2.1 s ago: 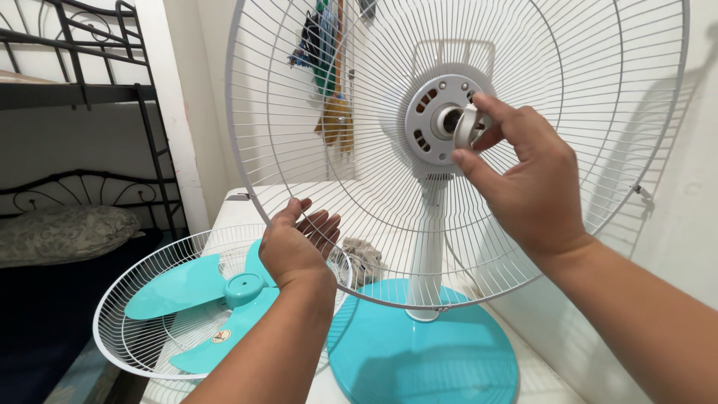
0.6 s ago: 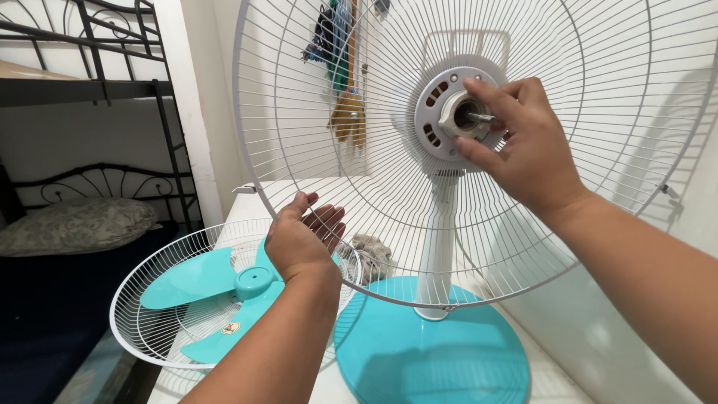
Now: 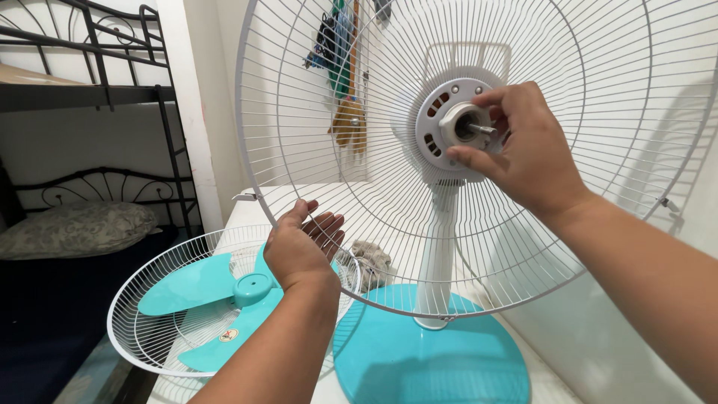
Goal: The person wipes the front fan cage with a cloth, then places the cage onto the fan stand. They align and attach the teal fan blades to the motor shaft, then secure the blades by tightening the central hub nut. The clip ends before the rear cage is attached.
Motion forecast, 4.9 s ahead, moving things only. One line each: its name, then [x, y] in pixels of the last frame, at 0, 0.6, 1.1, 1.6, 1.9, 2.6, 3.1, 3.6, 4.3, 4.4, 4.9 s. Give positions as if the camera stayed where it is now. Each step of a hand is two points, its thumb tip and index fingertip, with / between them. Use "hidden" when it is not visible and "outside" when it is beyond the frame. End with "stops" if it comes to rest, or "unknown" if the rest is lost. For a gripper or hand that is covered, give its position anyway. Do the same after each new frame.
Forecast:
right hand: [452, 158]/[481, 106] [464, 165]/[483, 107] [468, 166]/[489, 120] [463, 163]/[481, 110] [461, 155]/[470, 98] [460, 153]/[488, 107] [447, 148]/[483, 111] [459, 167]/[457, 102] [453, 167]/[442, 110] [451, 166]/[444, 110] [451, 161]/[464, 105]

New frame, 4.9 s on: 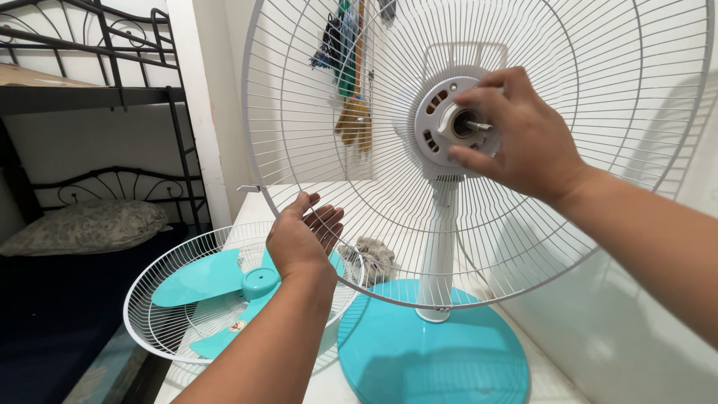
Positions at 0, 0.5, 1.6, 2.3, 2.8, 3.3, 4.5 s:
right hand: [453, 157]/[466, 102] [452, 155]/[462, 99] [441, 155]/[473, 99] [443, 154]/[474, 109] [457, 158]/[453, 89] [442, 146]/[466, 98] [435, 156]/[480, 108]

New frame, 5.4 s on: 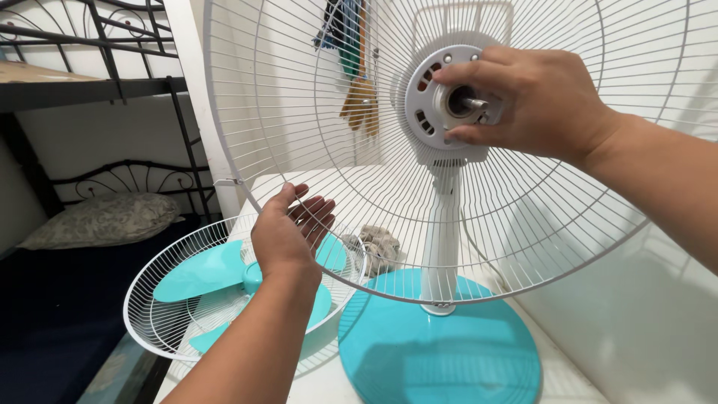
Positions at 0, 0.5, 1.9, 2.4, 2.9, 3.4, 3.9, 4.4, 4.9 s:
white plastic lock nut: [460, 101] [457, 98] [460, 97] [464, 99] [464, 98] [468, 97] [474, 97] stops
left hand: [285, 189]/[304, 191] [284, 190]/[303, 190] [284, 187]/[301, 188] [287, 189]/[306, 189] [284, 189]/[302, 189] [282, 192]/[301, 192] [312, 217]/[305, 218] [348, 276]/[335, 261] [311, 291]/[307, 279]
right hand: [453, 141]/[443, 81] [427, 121]/[474, 74] [451, 136]/[485, 76] [458, 135]/[487, 75] [470, 136]/[468, 72] [458, 137]/[483, 68] [472, 172]/[502, 92] [462, 273]/[449, 242] [390, 301]/[365, 289]

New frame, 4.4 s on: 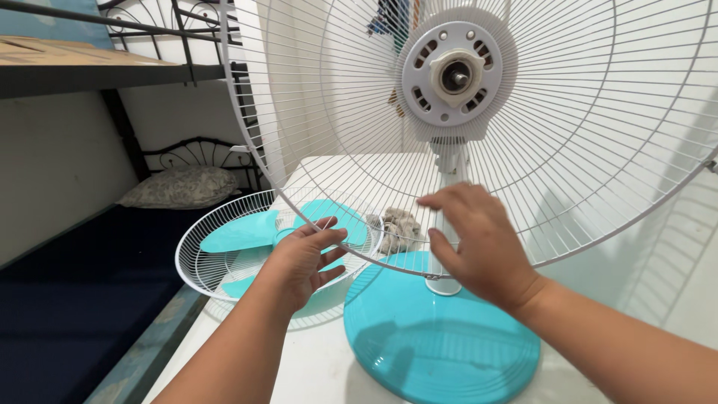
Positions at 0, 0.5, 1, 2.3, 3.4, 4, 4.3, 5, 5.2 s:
teal three-blade fan propeller: [288, 238] [288, 238] [288, 238] [288, 238] [283, 211] [312, 203] [315, 202] [270, 200] [258, 199]
left hand: [342, 234]/[337, 223] [310, 243]/[312, 236] [280, 243]/[289, 249] [246, 294]/[249, 266] [233, 261]/[228, 250] [265, 224]/[267, 234] [280, 231]/[261, 228] [277, 236]/[271, 231] [275, 235]/[266, 228]
right hand: [434, 235]/[424, 206] [368, 253]/[348, 241] [323, 271]/[299, 252] [342, 276]/[356, 246] [313, 235]/[319, 231] [333, 231]/[338, 225] [336, 231]/[342, 224] [302, 226]/[311, 220] [292, 219]/[300, 217]

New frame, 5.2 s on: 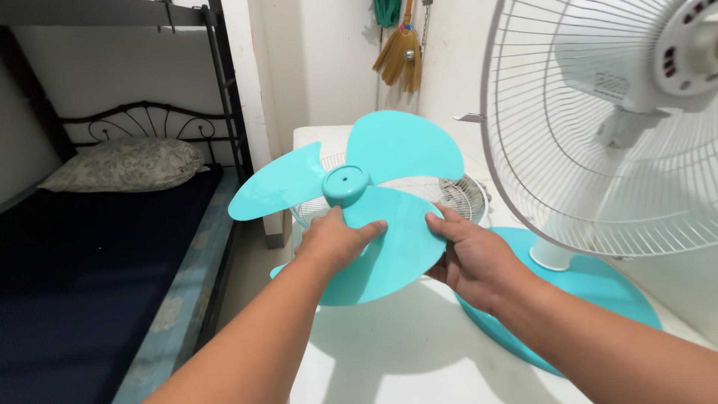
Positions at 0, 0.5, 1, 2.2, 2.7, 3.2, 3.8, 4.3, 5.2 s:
teal three-blade fan propeller: [346, 184] [341, 196] [367, 212] [386, 286] [369, 291] [447, 253] [581, 182] [607, 146] [611, 149]
left hand: [384, 229]/[347, 219] [393, 233]/[327, 210] [422, 248]/[314, 229] [473, 287]/[307, 277] [422, 273]/[273, 280] [490, 241]/[308, 221] [575, 194]/[382, 169] [648, 179]/[459, 157] [633, 178]/[464, 170]
right hand: [431, 210]/[418, 205] [441, 214]/[421, 203] [488, 240]/[446, 213] [561, 230]/[490, 197] [607, 273]/[517, 216] outside/[638, 230] outside outside [695, 228]/[667, 227]

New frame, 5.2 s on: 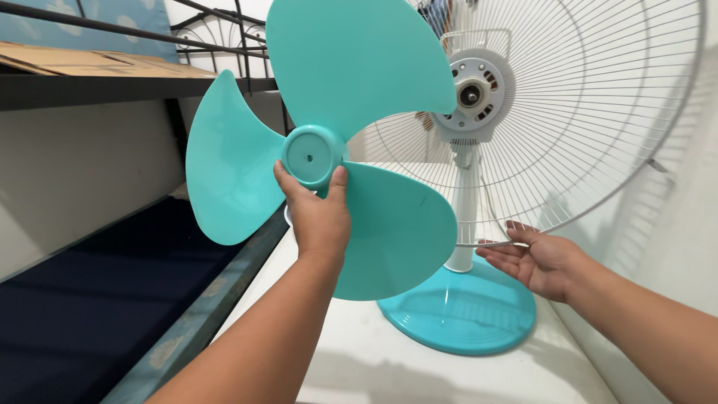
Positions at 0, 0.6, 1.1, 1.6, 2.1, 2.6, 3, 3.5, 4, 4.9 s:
teal three-blade fan propeller: [312, 156] [304, 159] [317, 152] [358, 139] [400, 131] [416, 146] [416, 141] [409, 139] [407, 144] [394, 146]
left hand: [342, 171]/[274, 164] [334, 175]/[264, 163] [345, 171]/[275, 150] [382, 166]/[317, 134] [414, 165]/[360, 108] [444, 177]/[382, 114] [441, 172]/[386, 120] [429, 172]/[386, 113] [418, 180]/[389, 117] [401, 179]/[377, 118]
right hand: [514, 232]/[507, 232] [488, 229]/[476, 223] [488, 226]/[476, 225] [512, 203]/[493, 197] [540, 163]/[539, 152] [541, 190]/[533, 189] [529, 221]/[519, 223] [484, 157]/[480, 150] [475, 101]/[475, 95] [459, 103]/[450, 92]

